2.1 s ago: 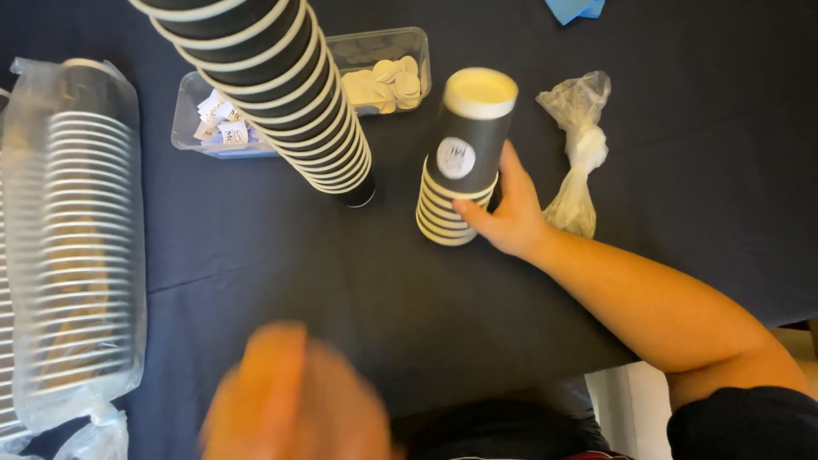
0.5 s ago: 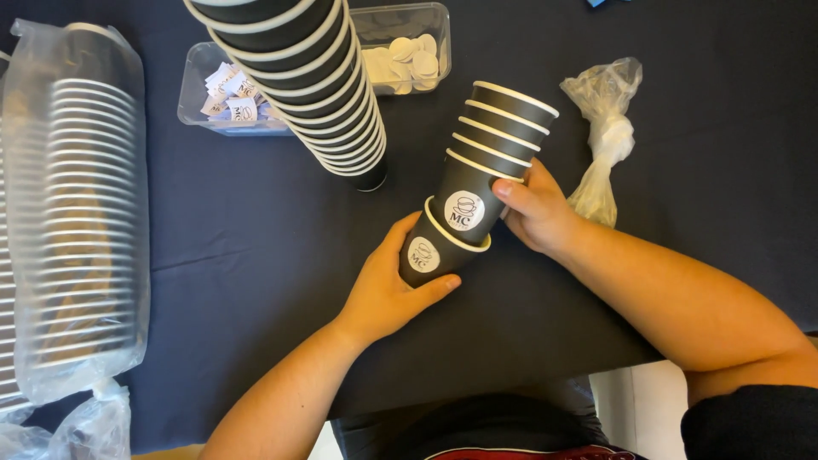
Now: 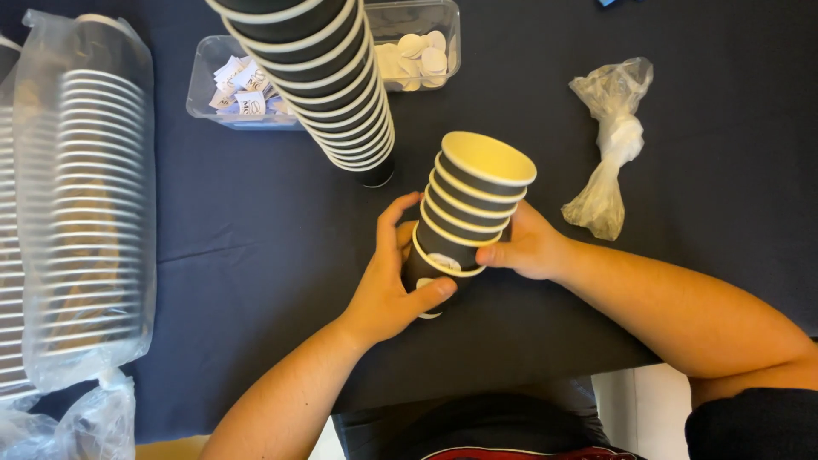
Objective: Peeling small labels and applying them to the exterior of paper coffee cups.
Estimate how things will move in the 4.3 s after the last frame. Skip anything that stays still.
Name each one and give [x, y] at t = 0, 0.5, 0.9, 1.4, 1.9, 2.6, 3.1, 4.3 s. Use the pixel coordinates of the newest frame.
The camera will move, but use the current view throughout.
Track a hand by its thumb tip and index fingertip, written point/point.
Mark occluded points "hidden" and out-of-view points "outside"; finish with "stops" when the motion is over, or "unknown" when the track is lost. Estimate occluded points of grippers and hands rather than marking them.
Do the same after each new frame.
short stack of black paper cups with round logos: [463, 220] [451, 242] [447, 251] [449, 247] [450, 240] [442, 252] [442, 257] [533, 95]
tall stack of black paper cups: [320, 77] [320, 77] [320, 77] [320, 77] [320, 77] [320, 77] [320, 77] [313, 96]
left hand: [451, 283]/[418, 202] [453, 273]/[439, 204] [447, 266]/[452, 213] [439, 251]/[458, 229] [431, 244]/[449, 217] [418, 237]/[442, 213] [413, 232]/[438, 210] [400, 197]/[328, 150]
right hand: [467, 257]/[446, 199] [462, 263]/[440, 201] [455, 266]/[432, 209] [456, 256]/[439, 203] [453, 254]/[437, 199] [446, 272]/[425, 215] [446, 272]/[432, 219] [418, 247]/[433, 173]

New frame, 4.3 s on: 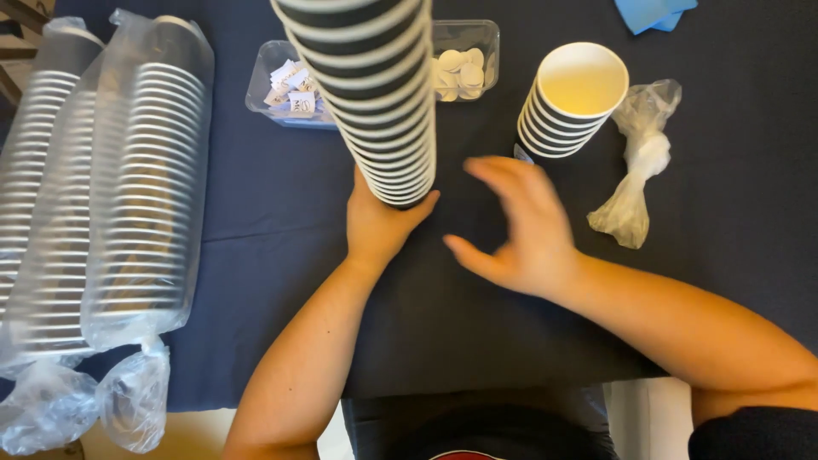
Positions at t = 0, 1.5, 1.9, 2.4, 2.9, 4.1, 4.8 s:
tall stack of black paper cups: [373, 92] [312, 108] [344, 118] [340, 116] [333, 110] [234, 96] [237, 84]
clear plastic tub of round white stickers: [458, 61] [426, 198] [466, 211] [476, 210] [475, 202] [452, 66] [452, 66]
clear plastic tub of square logo labels: [297, 87] [297, 87] [297, 87] hidden hidden [329, 105] [420, 154]
left hand: [433, 194]/[370, 148] [385, 185]/[311, 147] [418, 209]/[352, 159] [423, 211]/[370, 171] [422, 212]/[368, 169] [339, 176]/[269, 151] [344, 174]/[265, 144]
right hand: [452, 236]/[472, 167] [477, 220]/[454, 218] [477, 244]/[470, 212] [481, 215]/[461, 213] [461, 278]/[464, 251] [370, 135]/[371, 138] [451, 194]/[473, 183]

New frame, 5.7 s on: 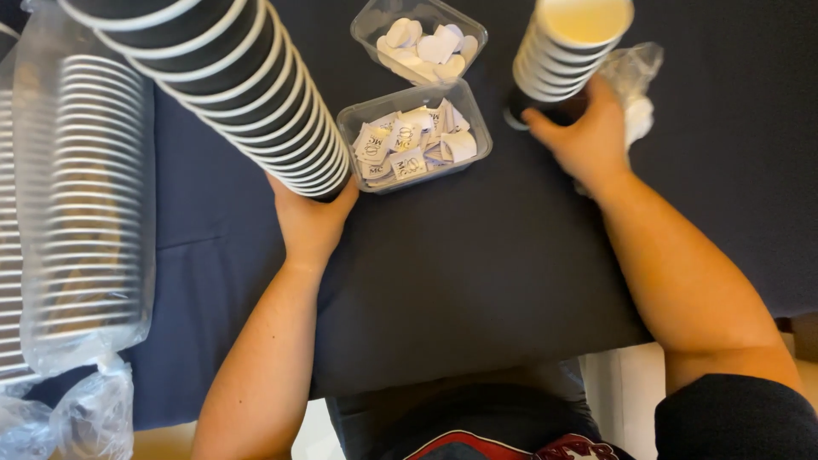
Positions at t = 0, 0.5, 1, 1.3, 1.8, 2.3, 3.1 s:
short stack of black paper cups with round logos: [562, 57] [606, 35] stops
tall stack of black paper cups: [243, 84] [257, 89] [290, 91] [300, 98] [322, 106] [374, 94] [325, 87]
clear plastic tub of square logo labels: [414, 137] [414, 137] [445, 128] [471, 97] [480, 94] stops
left hand: [355, 175]/[280, 140] [363, 179]/[290, 141] [380, 187]/[294, 138] [387, 191]/[315, 144] [390, 198]/[324, 151] [420, 200]/[355, 140] [403, 180]/[322, 135]
right hand: [530, 112]/[563, 71] [569, 78]/[668, 32] [486, 147]/[493, 140] [512, 122]/[517, 109] [502, 134]/[502, 105] [471, 116]/[480, 101] [496, 155]/[490, 147]

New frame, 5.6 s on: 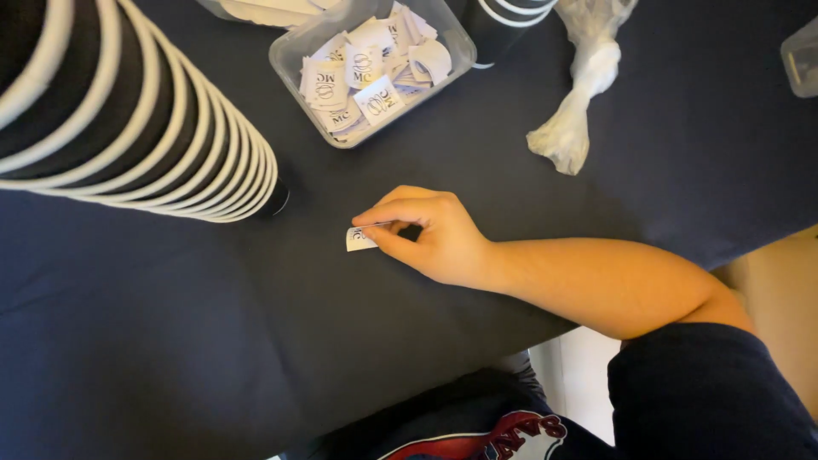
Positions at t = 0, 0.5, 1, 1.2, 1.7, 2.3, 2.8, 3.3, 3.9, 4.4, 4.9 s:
square white MC logo label: [363, 238] [360, 240] [361, 236] [359, 234] [354, 245] [351, 252] [352, 257] [351, 260] [351, 262] [351, 267] [360, 265]
right hand: [368, 230]/[355, 219] [367, 231]/[357, 223] [367, 229]/[358, 219] [367, 229]/[359, 215] [363, 240]/[350, 220] [365, 247]/[346, 229] [368, 250]/[347, 236] [369, 253]/[347, 238] [369, 253]/[348, 239] [369, 257]/[346, 247] [374, 252]/[357, 237]

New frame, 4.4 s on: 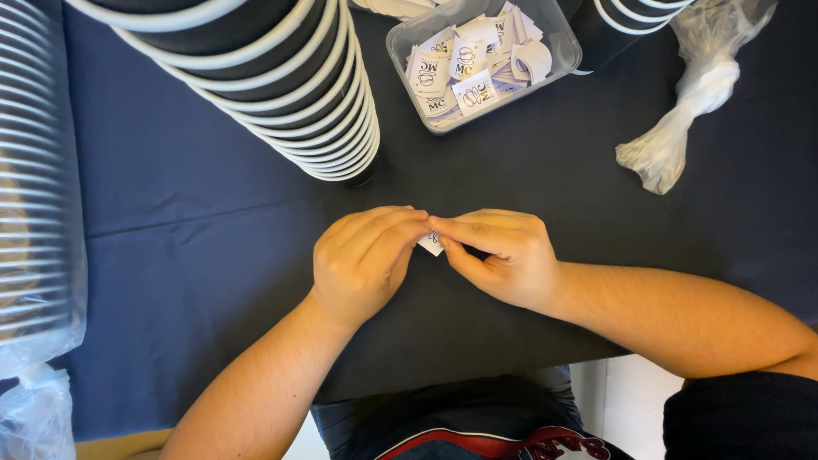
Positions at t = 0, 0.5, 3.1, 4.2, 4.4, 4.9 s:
square white MC logo label: [432, 241] [438, 242] [446, 227] [436, 245] [435, 248] [436, 254]
left hand: [421, 220]/[427, 222] [420, 222]/[430, 224] [342, 431]/[348, 390] [430, 224]/[426, 226] [431, 228]/[427, 228] [432, 236]/[431, 236]
right hand: [447, 237]/[430, 222] [451, 234]/[439, 217] [454, 220]/[445, 206] [444, 244]/[436, 224] [444, 245]/[435, 228] [445, 254]/[437, 236]

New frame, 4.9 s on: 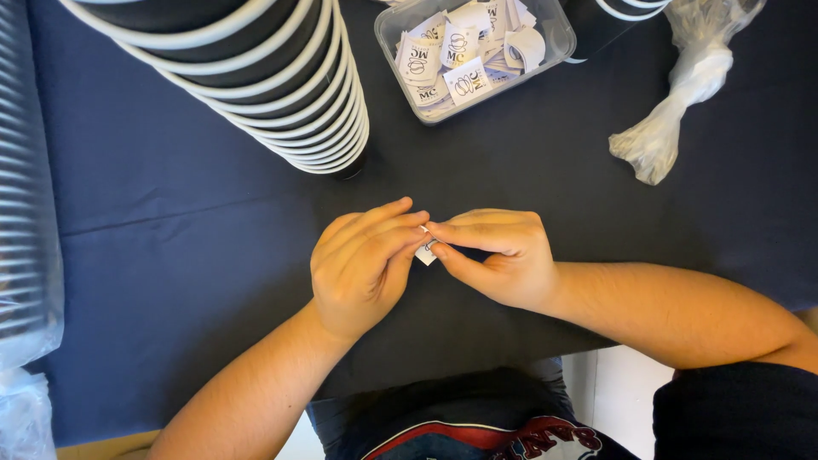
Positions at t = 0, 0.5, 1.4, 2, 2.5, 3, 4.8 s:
square white MC logo label: [427, 249] [427, 253] [428, 255] [427, 251] [428, 256] [430, 268] [422, 206]
left hand: [423, 230]/[422, 231] [419, 239]/[428, 238] [417, 234]/[432, 239] [421, 238]/[426, 233] [421, 238]/[414, 238] [432, 248]/[425, 248] [412, 232]/[403, 227]
right hand: [437, 248]/[428, 231] [439, 255]/[431, 235] [441, 258]/[433, 239] [437, 256]/[429, 236] [438, 268]/[427, 247] [436, 253]/[430, 243] [436, 221]/[425, 201]

